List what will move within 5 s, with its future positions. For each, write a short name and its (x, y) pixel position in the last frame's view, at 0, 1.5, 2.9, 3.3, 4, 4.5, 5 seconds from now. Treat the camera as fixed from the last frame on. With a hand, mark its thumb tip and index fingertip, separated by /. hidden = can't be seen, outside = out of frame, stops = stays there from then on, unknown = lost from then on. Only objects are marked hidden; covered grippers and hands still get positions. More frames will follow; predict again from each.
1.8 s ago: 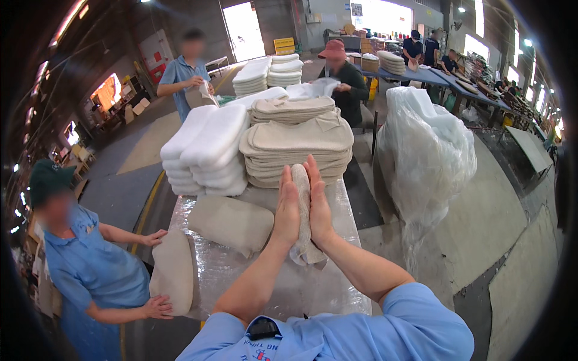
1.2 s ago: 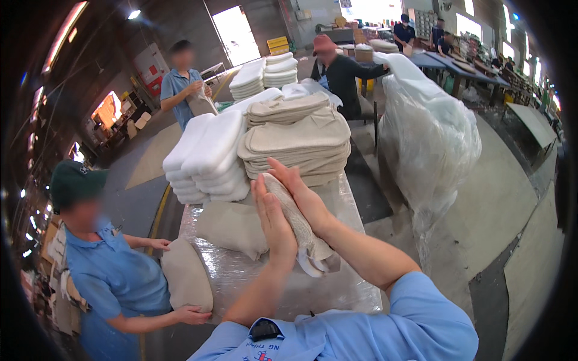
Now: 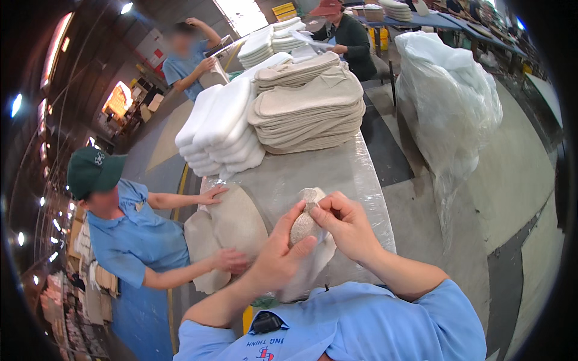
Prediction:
padded panel in beige fabric cover: (309, 245) (305, 269) (300, 265) (289, 267) (272, 255) (280, 206) (297, 204)
left hand: (312, 239)/(302, 205) (303, 266)/(311, 247) (294, 251)/(309, 248) (283, 279)/(302, 255) (274, 280)/(260, 253) (297, 257)/(274, 231) (325, 254)/(313, 236)
right hand: (312, 211)/(315, 216) (291, 270)/(294, 258) (296, 256)/(307, 267) (288, 262)/(294, 271) (264, 253)/(276, 269) (284, 237)/(299, 246) (322, 222)/(323, 239)

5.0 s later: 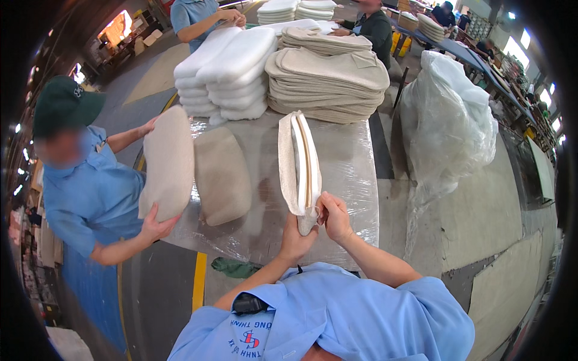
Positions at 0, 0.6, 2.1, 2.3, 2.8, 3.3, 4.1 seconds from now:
padded panel in beige fabric cover: (301, 168) (302, 168) (332, 197) (335, 197) (329, 201) (329, 189) (331, 250)
left hand: (315, 227)/(307, 205) (318, 222)/(308, 204) (306, 231)/(298, 200) (318, 239)/(312, 204) (305, 210)/(304, 201) (275, 210)/(287, 207) (278, 260)/(269, 250)
right hand: (324, 193)/(320, 211) (313, 212)/(310, 213) (360, 185)/(362, 183) (362, 185)/(355, 178) (358, 179)/(355, 176) (383, 132)/(377, 138) (394, 227)/(393, 224)

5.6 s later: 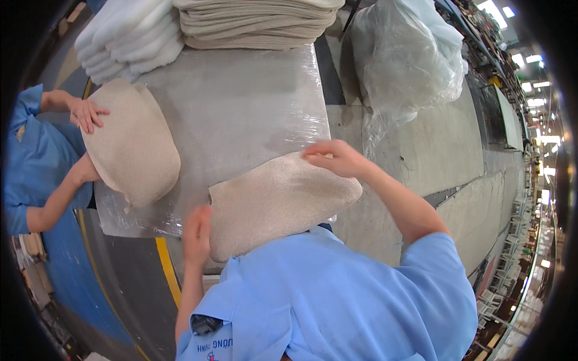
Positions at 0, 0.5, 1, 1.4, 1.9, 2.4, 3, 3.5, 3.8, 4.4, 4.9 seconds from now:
padded panel in beige fabric cover: (280, 203) (279, 197) (265, 174) (271, 159) (260, 162) (279, 160) (273, 170) (291, 169) (294, 163) (288, 160) (284, 144)
left hand: (209, 220)/(212, 212) (193, 219)/(213, 220) (162, 183)/(187, 188) (181, 177)/(198, 164) (213, 170)/(231, 161) (248, 186)/(257, 190) (285, 129)/(275, 105) (290, 89)/(287, 86) (286, 87)/(283, 85) (274, 88)/(270, 82) (272, 91)/(276, 87)
right hand: (307, 159)/(304, 159) (364, 147)/(337, 163) (351, 134)/(325, 144) (384, 109)/(334, 93) (363, 177)/(329, 111) (303, 94)/(313, 53) (282, 94)/(284, 78) (299, 90)/(296, 79) (302, 89)/(294, 82) (286, 82)/(283, 79) (293, 88)/(285, 94)

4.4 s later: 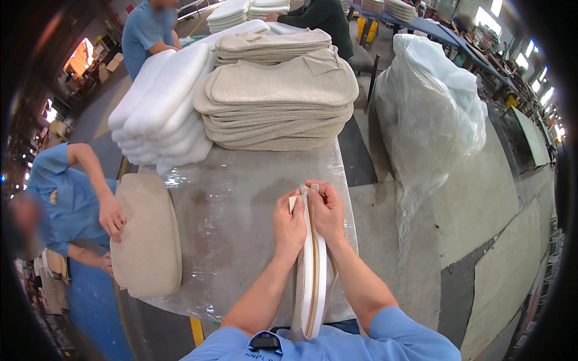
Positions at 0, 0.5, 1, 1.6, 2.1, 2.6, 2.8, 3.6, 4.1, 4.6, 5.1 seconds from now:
padded panel in beige fabric cover: (312, 266) (306, 257) (310, 249) (302, 238) (303, 239) (303, 226) (304, 232) (304, 221) (300, 226) (305, 224) (303, 221)
left hand: (298, 199)/(296, 191) (296, 205)/(300, 199) (278, 170)/(295, 167) (293, 150)/(295, 143) (297, 150)/(291, 140) (297, 203)/(295, 182) (298, 197)/(291, 180) (299, 200)/(298, 191) (300, 200)/(296, 193) (303, 143)/(318, 154) (301, 161)/(318, 179)
right hand: (310, 191)/(307, 188) (315, 200)/(309, 205) (312, 139)/(291, 147) (310, 151)/(296, 137) (308, 157)/(300, 140) (310, 198)/(309, 166) (303, 196)/(304, 173) (303, 196)/(304, 195) (299, 196)/(293, 185) (303, 199)/(300, 195) (299, 203)/(298, 199)

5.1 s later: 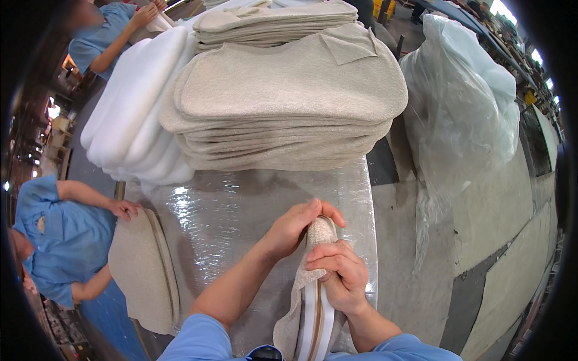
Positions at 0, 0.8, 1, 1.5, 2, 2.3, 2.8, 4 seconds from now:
padded panel in beige fabric cover: (315, 293) (315, 303) (311, 302) (312, 301) (317, 309) (304, 315) (310, 320) (325, 324)
left hand: (317, 202)/(340, 222) (314, 222)/(333, 221) (313, 207)/(326, 209) (224, 244)/(243, 239) (240, 337)/(241, 327) outside/(268, 344) (296, 335)/(291, 309) (340, 249)/(343, 243)
right hand: (312, 269)/(310, 267) (314, 264)/(312, 261) (317, 255)/(313, 246) (381, 315)/(369, 303) (424, 242)/(393, 243) (360, 197)/(336, 206) (343, 246)/(343, 216) (346, 259)/(354, 257)

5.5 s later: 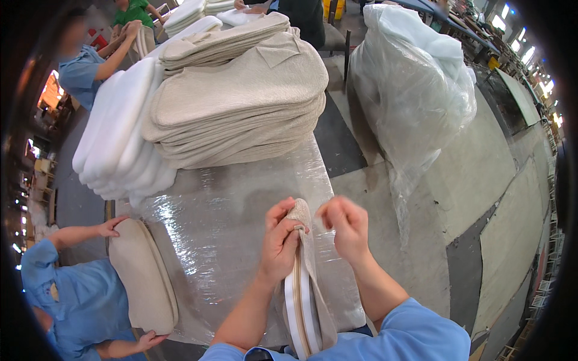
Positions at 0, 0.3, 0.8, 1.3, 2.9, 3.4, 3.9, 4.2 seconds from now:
padded panel in beige fabric cover: (303, 280) (305, 276) (300, 267) (299, 258) (303, 274) (306, 266) (302, 265) (298, 269)
left hand: (298, 230)/(307, 230) (295, 241)/(307, 241) (295, 249)/(304, 248) (296, 245)/(305, 245) (296, 224)/(300, 207) (298, 215)/(301, 211) (294, 217)/(296, 214) (292, 219)/(293, 217)
right hand: (325, 204)/(316, 213) (312, 191)/(294, 205) (318, 157)/(282, 179) (327, 185)/(291, 148) (310, 232)/(315, 221) (306, 224)/(309, 219) (345, 180)/(320, 187) (295, 190)/(289, 209)

